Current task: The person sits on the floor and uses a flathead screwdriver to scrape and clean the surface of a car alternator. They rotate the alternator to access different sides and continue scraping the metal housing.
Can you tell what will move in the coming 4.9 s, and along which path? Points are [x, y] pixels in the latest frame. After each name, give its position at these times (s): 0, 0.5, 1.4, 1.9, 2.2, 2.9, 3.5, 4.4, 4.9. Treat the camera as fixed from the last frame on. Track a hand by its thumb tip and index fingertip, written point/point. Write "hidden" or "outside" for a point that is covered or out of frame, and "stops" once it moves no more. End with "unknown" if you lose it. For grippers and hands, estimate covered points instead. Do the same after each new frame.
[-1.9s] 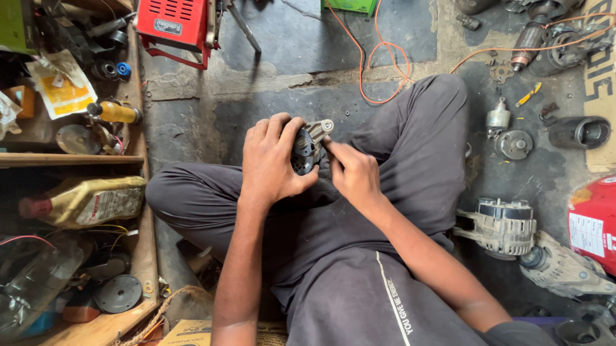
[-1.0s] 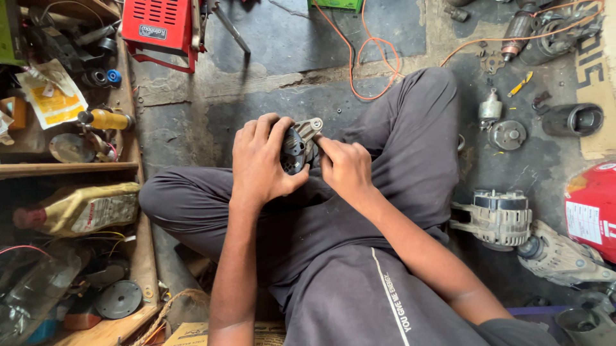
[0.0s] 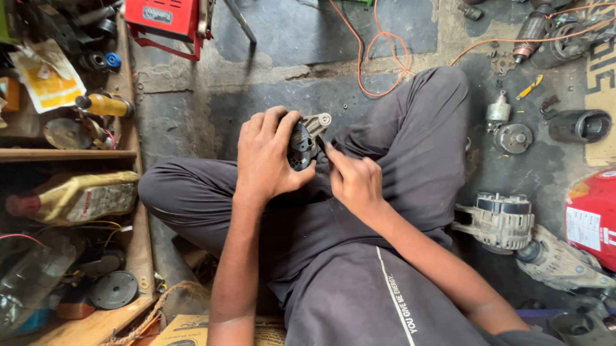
blue-handled flat scraping tool: [322, 147] [321, 154] [336, 147] hidden hidden hidden hidden hidden [328, 144]
right hand: [334, 160]/[325, 143] [328, 158]/[326, 143] [336, 162]/[323, 141] [335, 151]/[324, 136] [340, 156]/[329, 141] [337, 155]/[329, 142] [332, 145]/[328, 138] [330, 143]/[327, 137] [334, 161]/[322, 140]

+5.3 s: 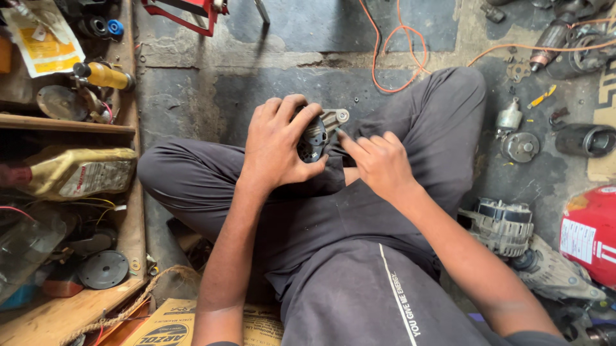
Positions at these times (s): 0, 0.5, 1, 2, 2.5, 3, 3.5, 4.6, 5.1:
car alternator with perforated blue-grey cover: [312, 137] [316, 137] [314, 138] [311, 142] [309, 138] [310, 135] [305, 127] [305, 127] [291, 97]
blue-handled flat scraping tool: [347, 136] [350, 140] [344, 138] [344, 145] [339, 146] [336, 145] [374, 155] [344, 179] [342, 149]
left hand: [323, 157]/[318, 108] [323, 160]/[320, 109] [323, 163]/[321, 111] [321, 137]/[317, 110] [320, 133]/[315, 107] [321, 126]/[316, 103] [324, 150]/[305, 99] [322, 156]/[325, 103] [294, 61]/[297, 39]
right hand: [355, 153]/[340, 133] [359, 147]/[352, 133] [351, 146]/[347, 131] [349, 151]/[344, 133] [346, 156]/[343, 138] [341, 156]/[343, 138] [373, 156]/[374, 139] [342, 186]/[345, 167] [334, 154]/[336, 137]

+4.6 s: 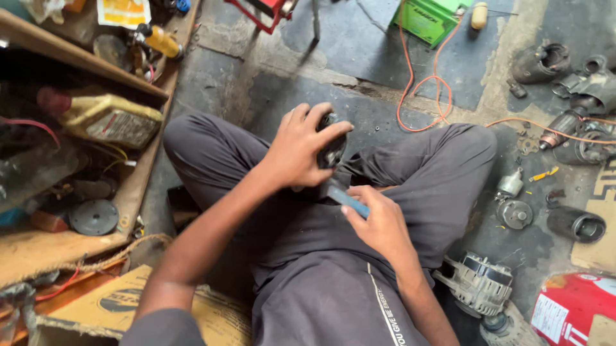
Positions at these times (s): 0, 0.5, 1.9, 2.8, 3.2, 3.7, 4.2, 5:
car alternator with perforated blue-grey cover: [325, 144] [318, 115] [335, 124] [336, 119] [341, 121] [336, 121] [337, 118] [341, 120]
blue-handled flat scraping tool: [347, 201] [354, 173] [361, 193] [339, 172] [344, 173] [325, 166] stops
left hand: [333, 175]/[349, 128] [330, 85]/[337, 68] [340, 147]/[341, 83] [339, 122]/[355, 72] [339, 121]/[354, 78] [338, 122]/[354, 78] [336, 121]/[352, 77] [341, 121]/[355, 77]
right hand: [344, 207]/[351, 190] [346, 175]/[351, 160] [351, 194]/[360, 186] [325, 166]/[327, 157] [330, 170]/[330, 161] [326, 169]/[326, 160] [321, 166]/[319, 159] [325, 170]/[322, 163]

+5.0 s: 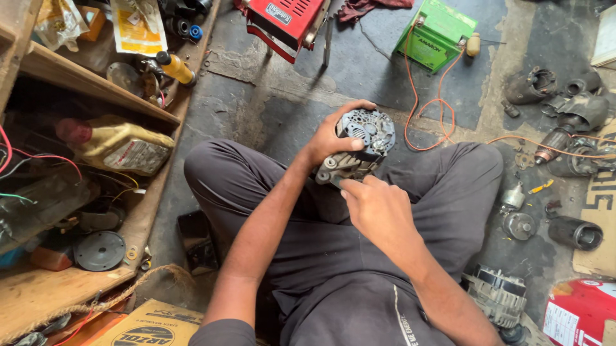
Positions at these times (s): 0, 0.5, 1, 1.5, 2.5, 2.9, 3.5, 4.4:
blue-handled flat scraping tool: [344, 185] [350, 187] [355, 188] [358, 188] [357, 188] [363, 186] [361, 183] [370, 187]
left hand: [360, 145]/[370, 104] [359, 142]/[370, 104] [358, 142]/[372, 107] [359, 140]/[370, 106] [352, 134]/[369, 105] [353, 134]/[369, 106] [349, 131]/[367, 105] [351, 125]/[369, 104]
right hand: [345, 191]/[341, 185] [351, 188]/[348, 180] [352, 189]/[350, 181] [351, 186]/[349, 178] [347, 188]/[345, 177] [349, 187]/[345, 177] [348, 183]/[343, 174] [360, 188]/[361, 171]

